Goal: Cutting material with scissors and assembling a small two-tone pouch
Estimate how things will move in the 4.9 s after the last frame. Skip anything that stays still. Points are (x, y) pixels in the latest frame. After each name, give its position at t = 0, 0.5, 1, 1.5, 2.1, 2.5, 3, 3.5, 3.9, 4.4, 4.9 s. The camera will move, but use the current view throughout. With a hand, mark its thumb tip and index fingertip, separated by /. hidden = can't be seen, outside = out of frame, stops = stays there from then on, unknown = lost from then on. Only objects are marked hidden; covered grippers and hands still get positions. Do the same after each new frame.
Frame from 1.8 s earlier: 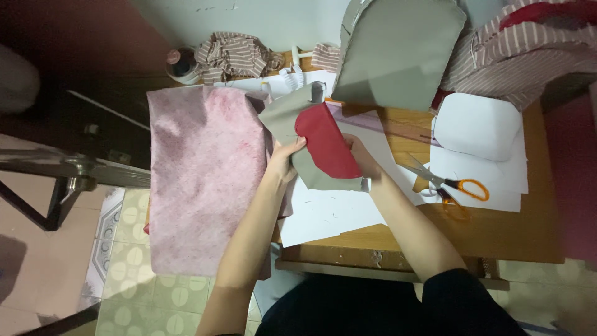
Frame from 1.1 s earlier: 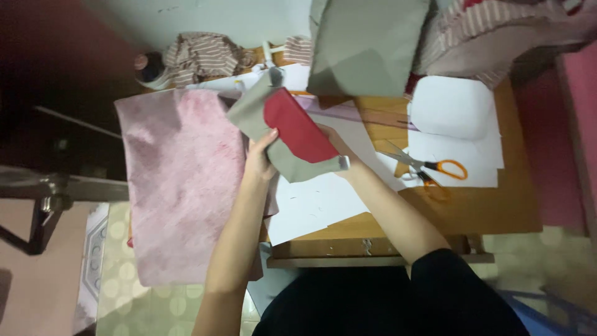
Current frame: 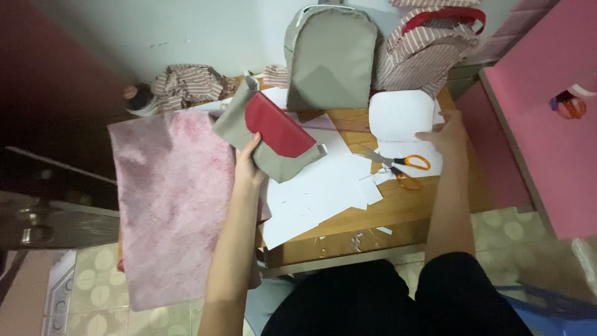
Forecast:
grey fabric pouch with plain red flap: (266, 135) (270, 130) (271, 130) (276, 132) (278, 135) (274, 132) (277, 135) (259, 124) (263, 121) (290, 109) (276, 91)
red stitched flap piece with white backing: (402, 116) (382, 96) (289, 112) (297, 127) (296, 132) (294, 132) (294, 131) (270, 115) (273, 113) (280, 123) (261, 112)
left hand: (260, 128)/(248, 121) (266, 130)/(255, 118) (268, 124)/(253, 118) (280, 132)/(263, 119) (286, 134)/(264, 118) (281, 131)/(260, 117) (280, 132)/(264, 120) (253, 117)/(248, 115) (252, 115)/(249, 114) (274, 135)/(268, 118) (268, 116)/(260, 104)
right hand: (416, 133)/(442, 112) (425, 88)/(424, 82) (302, 144)/(303, 133) (299, 139)/(302, 107) (290, 144)/(301, 119) (296, 130)/(297, 111) (292, 136)/(301, 121) (292, 137)/(290, 104) (282, 138)/(290, 113) (304, 134)/(303, 129) (297, 136)/(292, 119)

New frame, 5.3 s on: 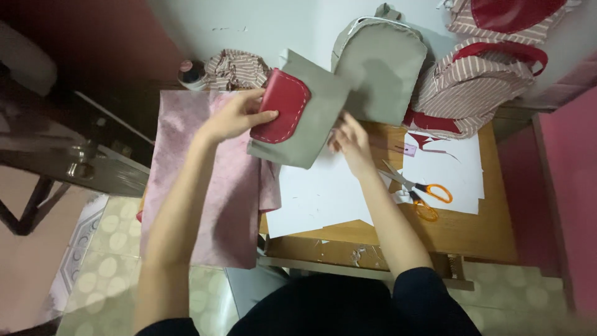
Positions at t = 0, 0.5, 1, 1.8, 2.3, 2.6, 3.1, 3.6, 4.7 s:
grey fabric pouch with plain red flap: (298, 110) (301, 117) (320, 130) (328, 126) (323, 125) (317, 126) (303, 148) (295, 165) (285, 155)
red stitched flap piece with white backing: (281, 108) (297, 105) (303, 120) (317, 120) (311, 119) (307, 122) (296, 140) (301, 150) (296, 144)
left hand: (279, 118)/(282, 94) (289, 106)/(292, 101) (294, 112)/(302, 116) (305, 105)/(322, 92) (303, 128)/(310, 111) (297, 130)/(303, 115) (287, 137)/(294, 120) (292, 140)/(306, 129) (255, 166)/(244, 160)
right hand: (335, 131)/(341, 113) (314, 144)/(315, 135) (325, 129)/(331, 106) (328, 135)/(338, 120) (321, 136)/(332, 117) (319, 140)/(331, 120) (366, 124)/(350, 111) (311, 145)/(317, 136) (319, 140)/(324, 134)

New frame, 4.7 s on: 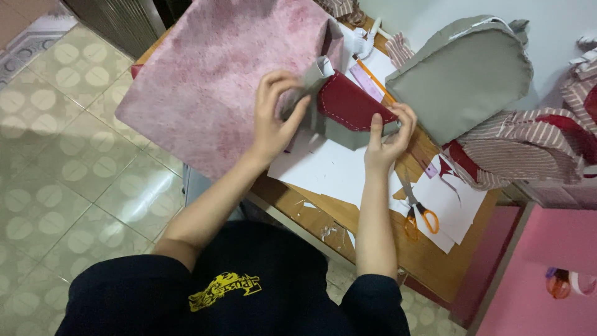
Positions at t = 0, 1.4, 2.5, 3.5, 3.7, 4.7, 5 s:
grey fabric pouch with plain red flap: (340, 107) (340, 106) (352, 115) (342, 147) stops
red stitched flap piece with white backing: (353, 103) (351, 106) (372, 99) (348, 126) stops
left hand: (307, 98)/(302, 85) (326, 122)/(327, 122) (307, 121)/(311, 115) (324, 128)/(331, 126) (325, 129)/(331, 125) (332, 141)/(332, 140) (334, 135)/(333, 137)
right hand: (379, 113)/(388, 111) (376, 113)/(388, 112) (393, 108)/(402, 110) (329, 146)/(329, 131) (330, 142)/(328, 135) (340, 134)/(340, 134) (337, 138)/(337, 127)

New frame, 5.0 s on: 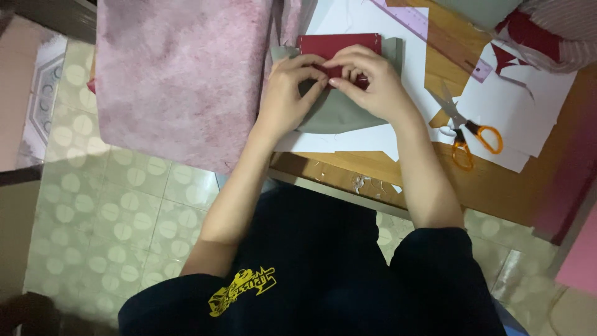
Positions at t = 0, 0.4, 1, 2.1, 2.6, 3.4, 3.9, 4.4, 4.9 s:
right hand: (332, 81)/(325, 66) (334, 76)/(326, 72) (334, 75)/(334, 77) (333, 77)/(335, 78) (335, 78)/(336, 79) (337, 74)/(328, 73) (334, 79)/(329, 77) (335, 78)/(336, 78) (338, 77)/(334, 77)

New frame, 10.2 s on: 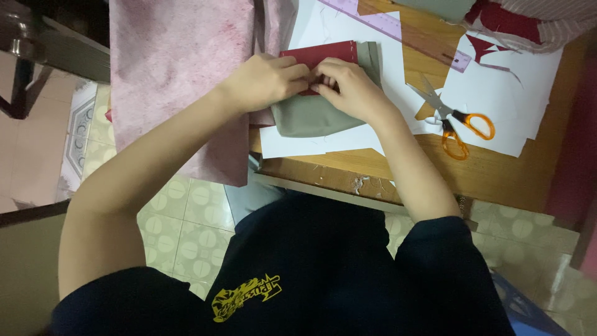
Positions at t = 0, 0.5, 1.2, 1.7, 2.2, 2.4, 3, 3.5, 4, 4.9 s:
left hand: (301, 80)/(300, 81) (299, 77)/(298, 79) (304, 79)/(301, 76) (310, 92)/(311, 89) (311, 92)/(307, 92) (311, 90)/(304, 91) (308, 91)/(310, 90) stops
right hand: (317, 87)/(317, 85) (313, 91)/(315, 87) (308, 91)/(311, 91) (312, 86)/(309, 86) (308, 75)/(319, 84) (307, 84)/(314, 89) (315, 85)/(314, 87) (315, 82)/(311, 83) (311, 78)/(321, 90) (314, 81)/(324, 91)

